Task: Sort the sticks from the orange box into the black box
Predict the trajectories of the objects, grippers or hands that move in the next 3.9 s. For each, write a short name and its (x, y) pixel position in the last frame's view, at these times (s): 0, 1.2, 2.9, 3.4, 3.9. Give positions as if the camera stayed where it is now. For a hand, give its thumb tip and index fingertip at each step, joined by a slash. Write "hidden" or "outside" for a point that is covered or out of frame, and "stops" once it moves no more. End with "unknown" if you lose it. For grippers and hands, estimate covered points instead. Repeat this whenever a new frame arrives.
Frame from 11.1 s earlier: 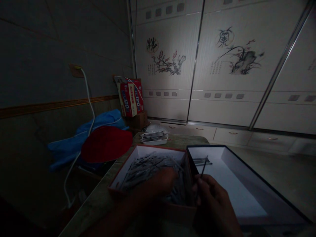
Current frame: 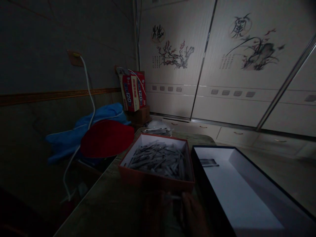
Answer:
dark stick with clear wrapper: (172, 197) (166, 201) hidden (160, 195) hidden
left hand: (161, 190)/(161, 184) (165, 197)/(164, 195) unknown
right hand: (183, 202)/(178, 200) (168, 163)/(169, 160) (172, 158)/(173, 156) (169, 166)/(169, 162) (177, 164)/(174, 161)

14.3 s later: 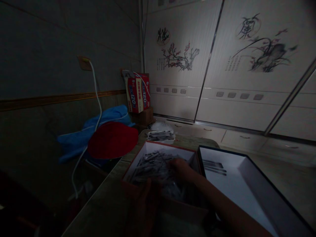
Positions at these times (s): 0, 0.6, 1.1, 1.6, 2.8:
dark stick with clear wrapper: hidden hidden (185, 181) (176, 195) (175, 203)
left hand: (153, 185)/(151, 180) (152, 181)/(155, 180) (159, 185)/(158, 183) (170, 196)/(165, 191) (175, 207)/(172, 204)
right hand: (169, 169)/(169, 169) (169, 172)/(170, 172) (187, 179)/(187, 182) (194, 203)/(195, 207) (197, 216)/(196, 233)

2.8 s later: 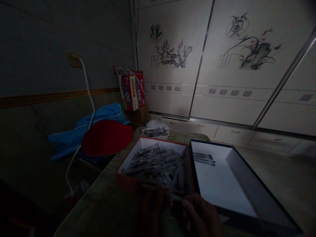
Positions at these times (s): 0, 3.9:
dark stick with clear wrapper: (165, 191) (150, 189)
left hand: (165, 194)/(162, 192) (152, 193)/(153, 192)
right hand: (183, 200)/(183, 215) (179, 171)/(179, 179)

